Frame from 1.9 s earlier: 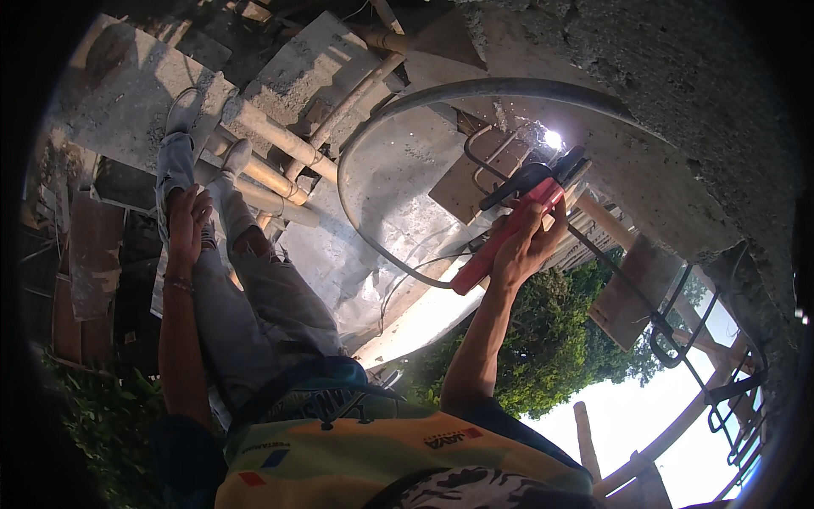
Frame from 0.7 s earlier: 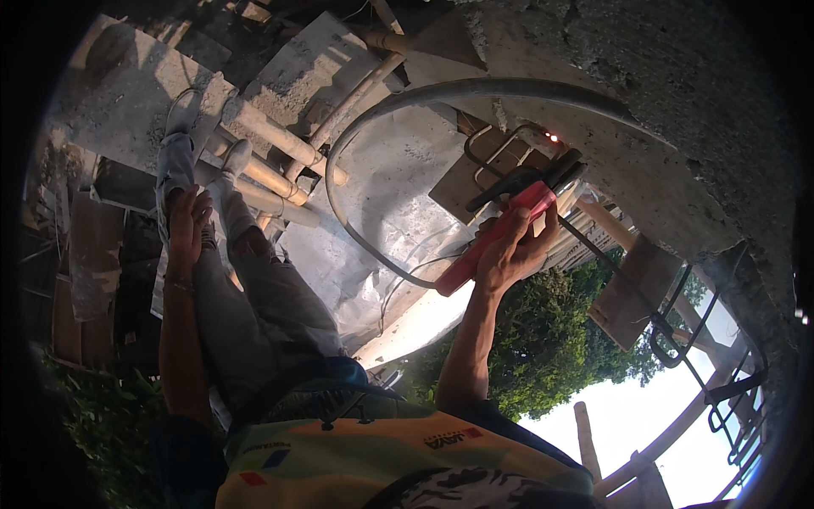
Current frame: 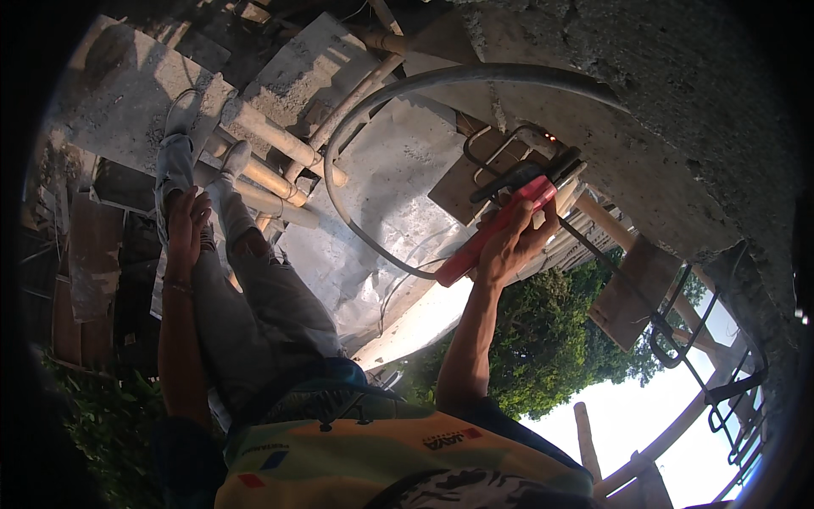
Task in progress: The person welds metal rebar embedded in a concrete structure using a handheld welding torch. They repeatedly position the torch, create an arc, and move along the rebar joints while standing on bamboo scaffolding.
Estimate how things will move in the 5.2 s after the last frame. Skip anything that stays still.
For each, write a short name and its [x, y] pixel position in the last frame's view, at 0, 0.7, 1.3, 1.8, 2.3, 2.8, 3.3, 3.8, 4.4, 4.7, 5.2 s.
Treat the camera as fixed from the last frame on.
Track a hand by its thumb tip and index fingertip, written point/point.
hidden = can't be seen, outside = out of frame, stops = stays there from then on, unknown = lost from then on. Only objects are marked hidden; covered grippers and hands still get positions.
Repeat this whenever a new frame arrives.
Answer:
red welding electrode holder with cable: [514, 213] [512, 208] [513, 223] [470, 176] [472, 146] [472, 143] [471, 142] stops
right hand: [532, 203]/[545, 194] [530, 198]/[542, 192] [537, 220]/[550, 207] [477, 177]/[485, 164] [478, 143]/[487, 138] [480, 142]/[485, 135] [482, 137]/[489, 138] [483, 136]/[485, 132] [488, 138]/[489, 130] stops

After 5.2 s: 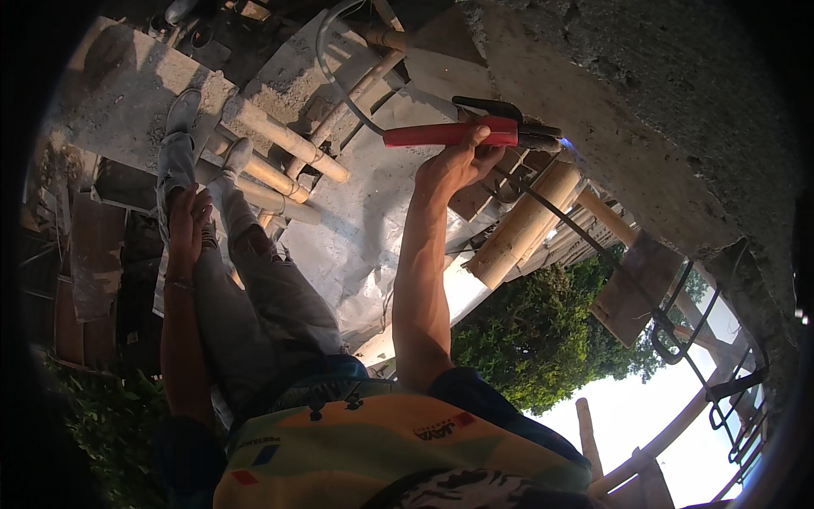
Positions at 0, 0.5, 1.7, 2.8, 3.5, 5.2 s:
red welding electrode holder with cable: [474, 132] [474, 132] hidden [421, 294] [470, 327] [406, 239]
left hand: [188, 194]/[196, 186] [188, 194]/[196, 186] [189, 195]/[196, 184] [369, 351]/[357, 287] [381, 345]/[409, 313] unknown
right hand: [496, 132]/[493, 123] [493, 131]/[488, 123] [486, 141]/[488, 129] [446, 307]/[418, 259] [482, 340]/[486, 331] [417, 216]/[419, 203]

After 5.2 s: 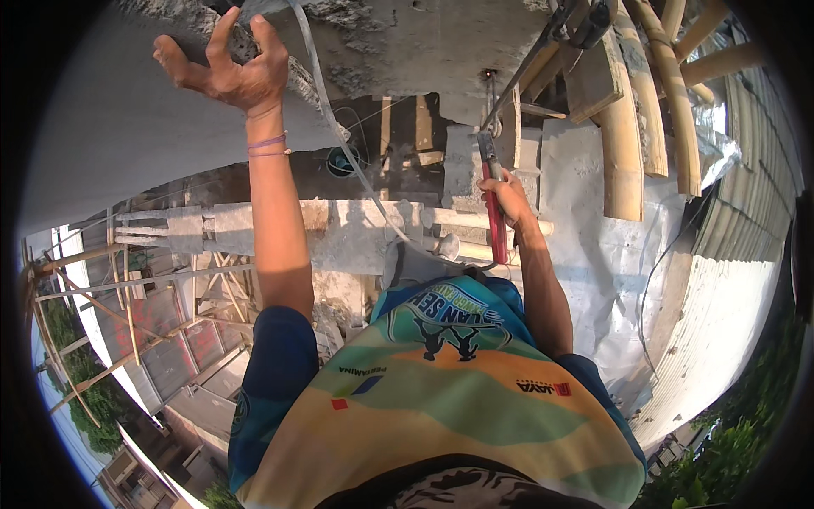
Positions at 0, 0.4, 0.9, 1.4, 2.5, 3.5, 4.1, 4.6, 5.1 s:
red welding electrode holder with cable: [493, 204] [513, 179] [508, 206] [525, 272] hidden [517, 301] [518, 287] [514, 291] [513, 284]
left hand: [263, 20]/[243, 15] [265, 19]/[246, 14] [264, 20]/[249, 12] outside outside outside outside outside [342, 236]/[328, 233]
right hand: [481, 183]/[484, 177] [521, 165]/[518, 159] [522, 186]/[518, 189] [550, 263]/[541, 262] [539, 282]/[532, 280] [543, 299]/[536, 291] [543, 284]/[535, 279] [539, 285]/[530, 281] [541, 280]/[536, 278]

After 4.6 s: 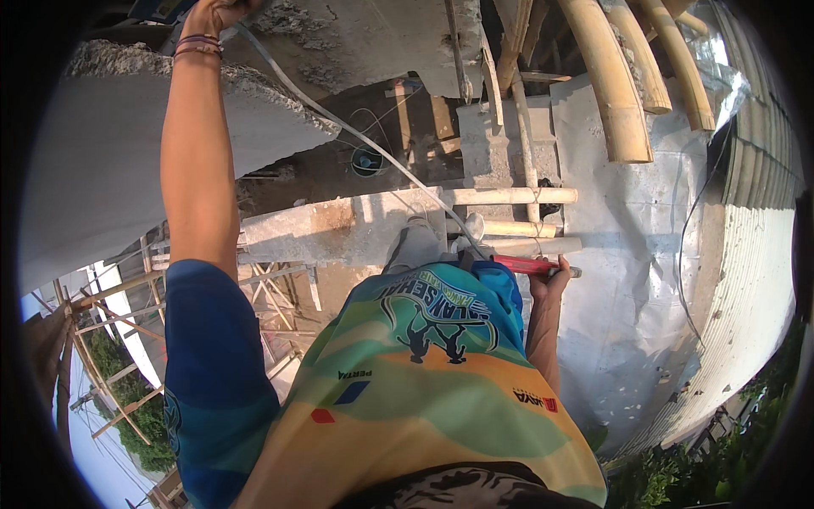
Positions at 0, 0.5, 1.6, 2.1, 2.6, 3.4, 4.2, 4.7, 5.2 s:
red welding electrode holder with cable: [534, 266] [532, 258] [516, 208] [528, 232] [507, 204] [506, 202] [573, 222] [554, 212] [555, 212]
long thin welding rod: hidden [283, 122] [394, 160] [334, 212] [384, 159] [427, 135] [566, 116] [532, 125] [536, 124]
left hand: outside [315, 221]/[304, 220] [510, 160]/[511, 149] [412, 225]/[411, 216] [491, 159]/[482, 155] [528, 162]/[525, 152] [165, 84]/[103, 127] [185, 47]/[107, 88] [187, 44]/[107, 87]
right hand: [560, 256]/[550, 253] [561, 250]/[556, 249] [516, 214]/[517, 184] [552, 218]/[540, 210] [516, 195]/[510, 181] [512, 187]/[502, 181] [561, 205]/[585, 205] [524, 198]/[556, 199] [526, 196]/[561, 196]

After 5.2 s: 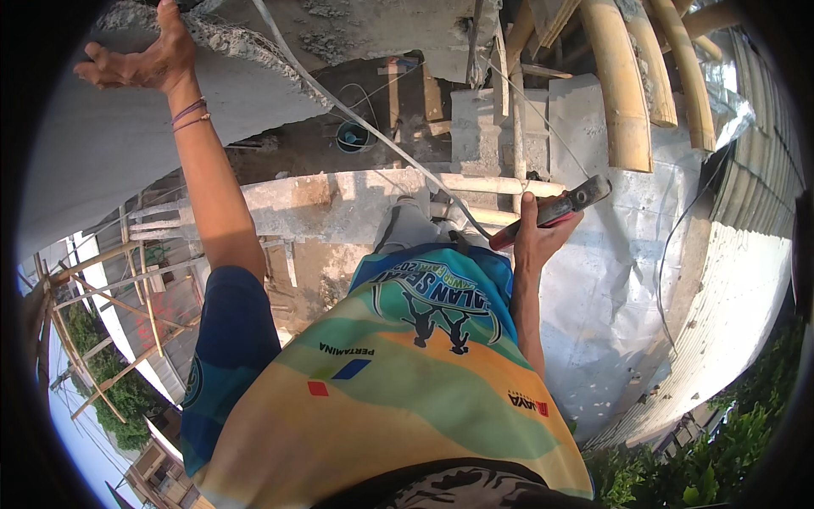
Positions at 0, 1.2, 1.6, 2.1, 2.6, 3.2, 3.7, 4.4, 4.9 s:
long thin welding rod: [544, 121] [540, 139] [528, 116] stops
right hand: [526, 192]/[560, 195] [513, 215]/[551, 205] [509, 213]/[549, 202] [506, 213]/[544, 203] [508, 210]/[543, 202] [508, 209]/[542, 202] [506, 208]/[543, 201] stops

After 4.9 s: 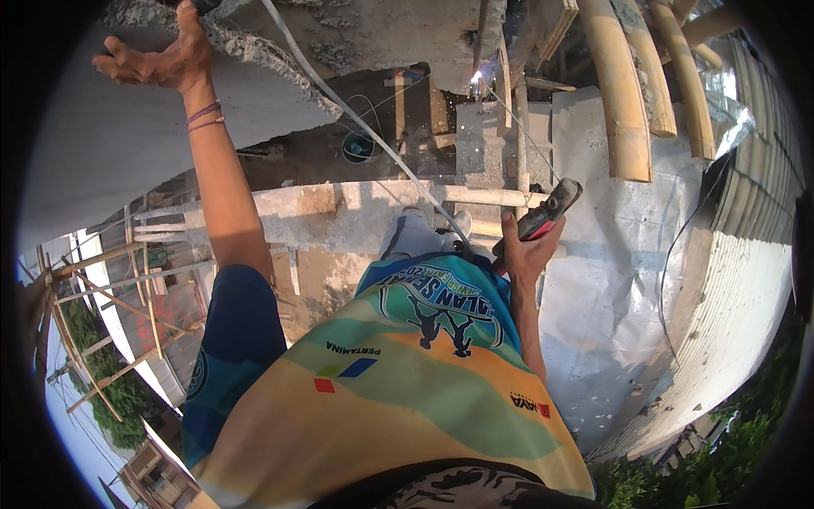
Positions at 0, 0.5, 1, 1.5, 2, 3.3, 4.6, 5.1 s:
red welding electrode holder with cable: [541, 218] [549, 236] [531, 244] [524, 210] [523, 207] [520, 205] [522, 211] [551, 268]
long thin welding rod: [528, 132] [560, 145] [533, 168] [516, 134] [515, 136] [514, 137] [536, 160] [582, 185]
right hand: [504, 214]/[541, 210] [525, 220]/[553, 221] [502, 235]/[531, 234] [495, 207]/[527, 199] [492, 204]/[524, 198] [490, 202]/[521, 199] [499, 204]/[527, 206] [538, 255]/[562, 254]

